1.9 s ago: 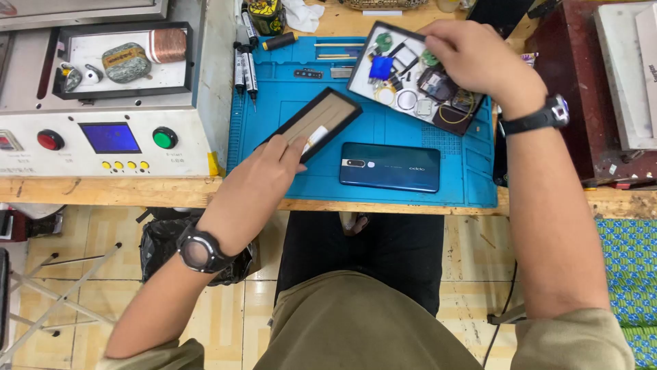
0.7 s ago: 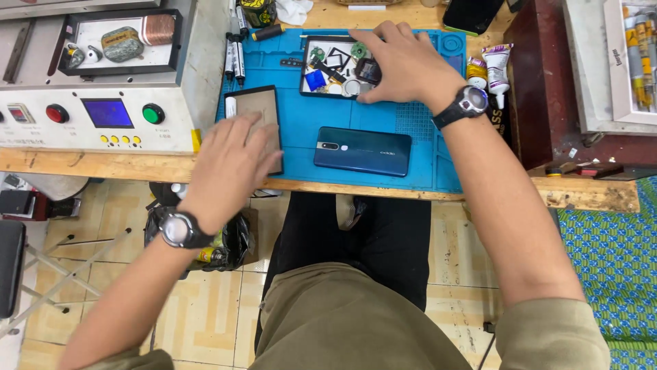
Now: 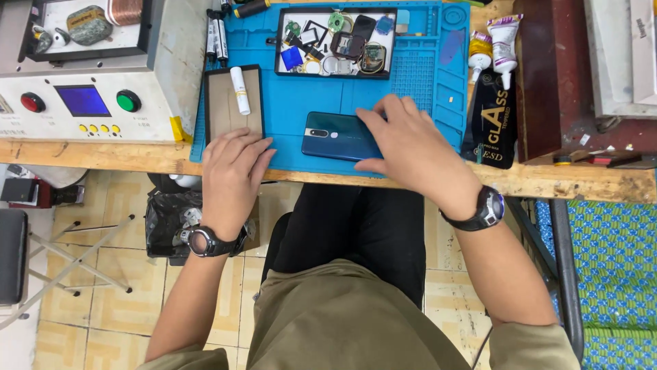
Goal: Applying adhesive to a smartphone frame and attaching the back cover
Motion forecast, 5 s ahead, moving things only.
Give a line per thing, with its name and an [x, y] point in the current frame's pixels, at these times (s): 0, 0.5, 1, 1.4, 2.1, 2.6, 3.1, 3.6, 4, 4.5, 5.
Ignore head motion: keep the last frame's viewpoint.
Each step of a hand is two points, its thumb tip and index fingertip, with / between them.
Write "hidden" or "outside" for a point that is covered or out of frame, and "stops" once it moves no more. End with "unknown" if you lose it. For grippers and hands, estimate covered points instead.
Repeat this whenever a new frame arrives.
black tray of small parts: [336, 43] [336, 43] [336, 43] [336, 43] [331, 59] [341, 103] [341, 103] [341, 103] [341, 103] [341, 43] [332, 31]
blue smartphone: [347, 138] [350, 119] [319, 134] [361, 143] [346, 152] [353, 158] [351, 156] [350, 155] [349, 153] [346, 149] [339, 127]
thin metal razor blade: hidden hidden hidden hidden [337, 0] [337, 0] [347, 15] outside hidden hidden hidden
left hand: [273, 150]/[271, 141] [316, 147]/[275, 89] [308, 132]/[255, 67] [323, 142]/[325, 114] [319, 152]/[318, 130] [322, 159]/[327, 137] [321, 160]/[325, 137] [319, 159]/[322, 135] [320, 153]/[322, 132] [324, 150]/[319, 120] [321, 123]/[318, 101]
right hand: [360, 170]/[361, 118] [347, 125]/[359, 101] [334, 134]/[323, 106] [340, 128]/[339, 100] [332, 96]/[317, 7] [334, 67]/[342, 39] [350, 24]/[355, 14] outside [324, 120]/[350, 67] [334, 83]/[341, 26] [362, 36]/[389, 29]

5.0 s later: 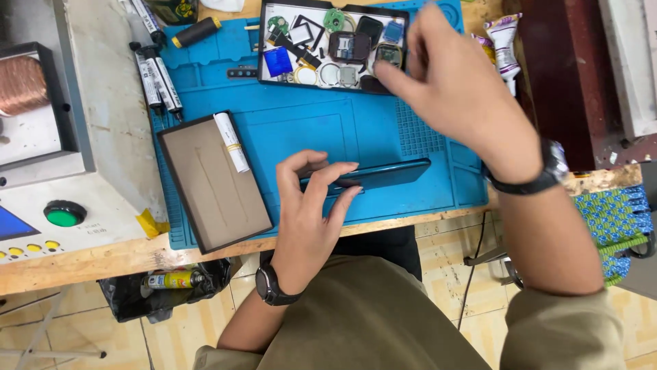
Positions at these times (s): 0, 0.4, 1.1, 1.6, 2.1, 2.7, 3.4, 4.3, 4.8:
blue smartphone: [365, 177] [367, 171] [364, 174] [361, 175] [360, 169] [360, 161] [367, 193] [376, 184] [375, 186]
thin metal razor blade: hidden [422, 116] [442, 167] [472, 203] [426, 169] [383, 155] [391, 118] [397, 172] [396, 186]
left hand: [354, 185]/[351, 165] [356, 183]/[353, 163] [350, 188]/[344, 173] [347, 192]/[344, 173] [345, 187]/[337, 166] [343, 182]/[347, 159] [363, 222]/[331, 156] [349, 199]/[351, 177] [350, 203]/[357, 185]
right hand: [380, 69]/[420, 62] [403, 126]/[404, 133] [441, 174]/[455, 142] [457, 208]/[470, 192] [436, 174]/[441, 171] [396, 155]/[395, 153] [395, 119]/[401, 120] [412, 159]/[410, 168] [403, 187]/[405, 182]

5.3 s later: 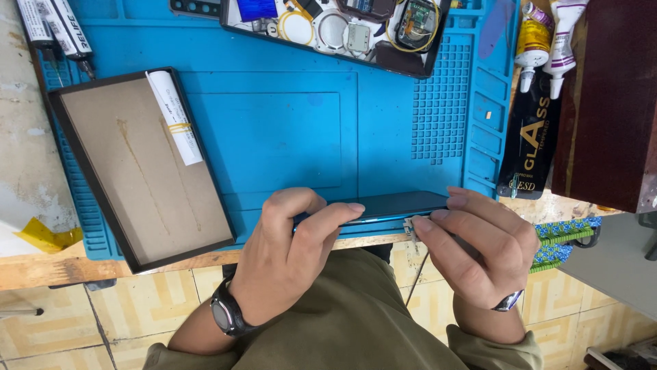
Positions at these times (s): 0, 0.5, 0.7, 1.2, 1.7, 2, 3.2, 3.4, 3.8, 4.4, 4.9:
blue smartphone: [382, 209] [382, 207] [382, 205] [383, 211] [373, 207] [364, 205] [364, 212] [362, 204] stops
thin metal razor blade: [412, 228] [412, 225] [410, 221] [400, 220] [420, 182] hidden hidden hidden hidden hidden hidden
needle-tip squeeze bottle with yellow band: hidden hidden hidden hidden hidden outside hidden [553, 327] [463, 290] stops
left hand: [336, 214]/[351, 204] [334, 214]/[350, 200] [340, 212]/[348, 198] [335, 217]/[331, 196] [354, 226]/[334, 174] [350, 230]/[331, 181] [343, 226]/[335, 191] [345, 223]/[335, 181] stops
right hand: [419, 222]/[423, 220] [417, 215]/[427, 218] [418, 210]/[422, 211] [407, 220]/[408, 207] [406, 194]/[405, 175] [628, 92]/[640, 51] [639, 74]/outside [501, 315]/[546, 260] [436, 277]/[448, 237] [442, 269]/[447, 236] [442, 274]/[442, 241]

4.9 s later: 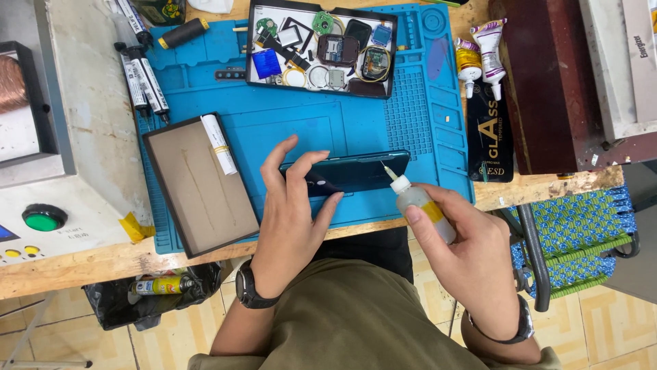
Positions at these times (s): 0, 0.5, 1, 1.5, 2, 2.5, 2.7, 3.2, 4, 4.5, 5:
thin metal razor blade: hidden hidden hidden [380, 160] [371, 166] [376, 170] [374, 168] [374, 173] [366, 168] [359, 174] [358, 166]
needle-tip squeeze bottle with yellow band: [424, 213] outside outside hidden hidden hidden hidden hidden hidden hidden hidden
left hand: [339, 192]/[324, 156] [341, 199]/[326, 165] [338, 201]/[324, 167] [338, 188]/[325, 158] [338, 187]/[328, 164] [360, 191]/[342, 168] [353, 183]/[342, 166] stops
right hand: [412, 213]/[412, 195] [445, 2]/outside outside [385, 186]/[400, 145] [382, 167]/[381, 161] [385, 174]/[384, 166] [383, 171]/[385, 164] [377, 171]/[383, 168] [377, 172]/[381, 168] [370, 171]/[371, 167] [368, 171]/[370, 167]

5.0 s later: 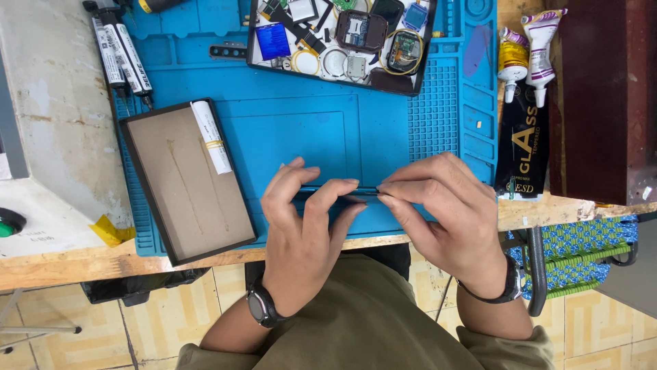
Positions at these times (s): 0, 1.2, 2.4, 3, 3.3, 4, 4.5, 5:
thin metal razor blade: [372, 192] [386, 193] [390, 204] [371, 203] [374, 197] [384, 202] [396, 195] [396, 194]
left hand: [361, 201]/[347, 181] [360, 200]/[346, 180] [360, 201]/[347, 184] [360, 203]/[347, 185] [361, 204]/[348, 185] [348, 207]/[282, 159] [345, 208]/[305, 182] [346, 208]/[306, 185]
right hand: [382, 197]/[385, 192] [396, 198]/[401, 196] [397, 197]/[398, 193] [386, 205]/[386, 198] [384, 202]/[388, 199] [389, 203]/[395, 196] [401, 197]/[405, 194] [402, 203]/[406, 196]

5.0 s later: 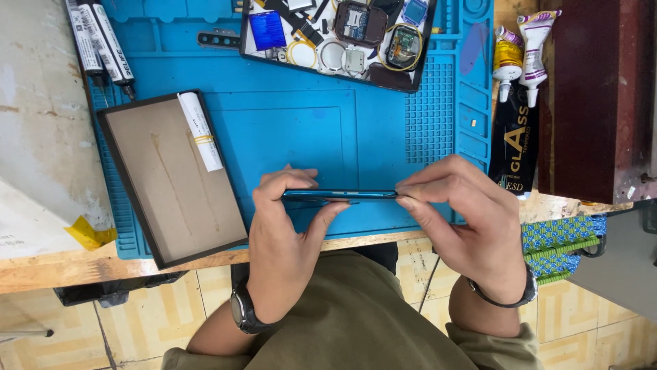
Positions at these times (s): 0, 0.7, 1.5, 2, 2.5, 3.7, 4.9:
thin metal razor blade: [397, 194] [380, 208] [379, 200] [379, 201] [378, 198] [390, 186] [380, 206]
right hand: [403, 203]/[406, 197] [384, 203]/[384, 200] [382, 205]/[386, 203] [383, 204]/[387, 204] [383, 201]/[387, 200] [396, 190]/[400, 191] [386, 213]/[388, 207]

